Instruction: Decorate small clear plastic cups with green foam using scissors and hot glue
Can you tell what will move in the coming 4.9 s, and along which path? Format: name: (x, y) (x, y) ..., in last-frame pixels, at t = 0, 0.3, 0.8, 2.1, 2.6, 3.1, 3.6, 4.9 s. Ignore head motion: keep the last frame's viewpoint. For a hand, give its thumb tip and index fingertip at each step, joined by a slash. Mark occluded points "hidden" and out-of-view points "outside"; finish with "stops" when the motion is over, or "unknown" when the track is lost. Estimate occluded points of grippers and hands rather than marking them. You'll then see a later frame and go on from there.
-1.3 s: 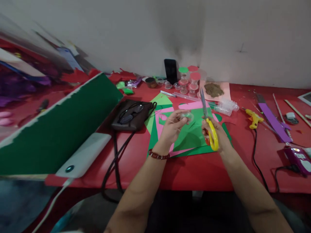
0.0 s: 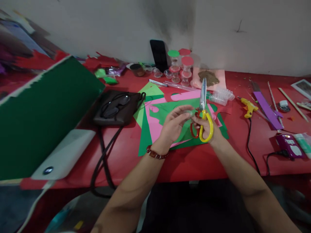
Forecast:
scissors with yellow and red handles: (203, 111) (204, 110) (209, 109) (209, 109) (208, 111) (207, 110) (204, 110) (182, 126)
small clear plastic cup: (189, 116) (188, 115) (175, 106) (183, 115) stops
small clear plastic cup: (157, 73) (157, 73) (157, 73) (157, 73) (157, 71) (162, 69) (179, 111) (167, 109)
left hand: (190, 113)/(190, 107) (194, 119)/(193, 107) (169, 99)/(177, 103) (174, 103)/(174, 99) (158, 73)/(157, 69) (157, 65)/(156, 66) (170, 105)/(182, 101) (155, 95)/(167, 104)
right hand: (189, 118)/(197, 110) (191, 116)/(198, 110) (202, 107)/(204, 107) (199, 111)/(203, 110) (197, 111)/(203, 112) (196, 111)/(200, 109) (192, 114)/(196, 108) (182, 126)/(178, 132)

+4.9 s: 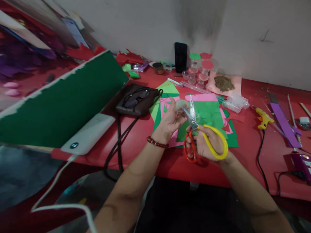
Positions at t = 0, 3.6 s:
left hand: (172, 94)/(182, 104) (180, 97)/(187, 108)

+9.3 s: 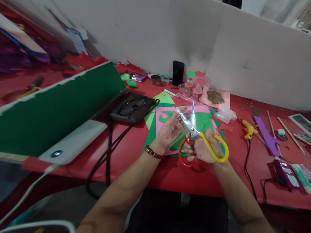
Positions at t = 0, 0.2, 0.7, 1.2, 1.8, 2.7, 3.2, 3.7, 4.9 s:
small clear plastic cup: (182, 113) (182, 113) (180, 114) (182, 114) (179, 117) (179, 117) (181, 115) (180, 120) (178, 115)
left hand: (179, 109)/(184, 108) (182, 111)/(184, 111) (173, 105)/(182, 114) (178, 109)/(183, 111) (177, 107)/(182, 114) (181, 110)/(182, 114) (177, 107)/(181, 113) (181, 111)/(181, 118) (184, 113)/(184, 113)
right hand: (207, 127)/(187, 137) (205, 131)/(190, 139) (205, 130)/(190, 138) (208, 128)/(189, 137) (197, 136)/(187, 141) (194, 139)/(186, 143) (207, 126)/(188, 140) (196, 136)/(188, 143) (197, 141)/(187, 143)

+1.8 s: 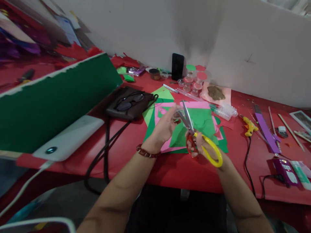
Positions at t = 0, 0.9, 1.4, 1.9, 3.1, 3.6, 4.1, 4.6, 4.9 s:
left hand: (176, 103)/(181, 110) (181, 106)/(181, 110) (176, 103)/(181, 109) (180, 107)/(181, 114) (183, 109)/(183, 109) (170, 98)/(177, 110) (180, 108)/(181, 110) (176, 102)/(180, 111) (175, 101)/(180, 110)
right hand: (197, 133)/(187, 138) (194, 136)/(186, 140) (207, 123)/(188, 137) (196, 133)/(187, 140) (197, 138)/(187, 140) (210, 123)/(188, 138) (206, 132)/(185, 141) (207, 125)/(187, 139) (210, 120)/(188, 136)

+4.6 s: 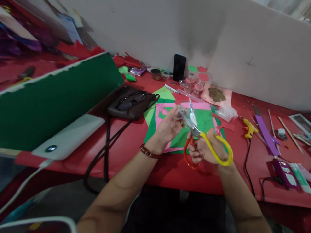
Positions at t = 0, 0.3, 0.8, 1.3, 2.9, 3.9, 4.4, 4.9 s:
small clear plastic cup: (181, 113) (181, 111) (182, 115) (183, 109) (175, 106) (167, 107) stops
left hand: (178, 103)/(182, 112) (177, 102)/(182, 111) (188, 112)/(184, 117) (178, 102)/(186, 107) (181, 110)/(173, 102) (169, 111)/(166, 105) stops
right hand: (209, 126)/(189, 139) (212, 122)/(190, 137) (182, 147)/(188, 142) (212, 124)/(188, 136) (191, 135)/(192, 130) (192, 135)/(195, 125) stops

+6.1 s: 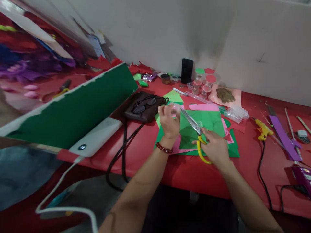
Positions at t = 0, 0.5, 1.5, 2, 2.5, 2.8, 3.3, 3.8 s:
scissors with yellow and red handles: (200, 132) (202, 131) (206, 127) (206, 127) (207, 127) (210, 125) stops
left hand: (174, 112)/(173, 106) (175, 115)/(176, 107) (181, 112)/(176, 105) (179, 113)/(177, 105) (181, 113)/(179, 106) (183, 115)/(182, 107) (184, 116)/(183, 103) (184, 114)/(181, 102)
right hand: (197, 136)/(200, 129) (199, 135)/(201, 128) (207, 131)/(208, 124) (207, 131)/(208, 124) (207, 130)/(209, 124) (209, 129)/(211, 123) stops

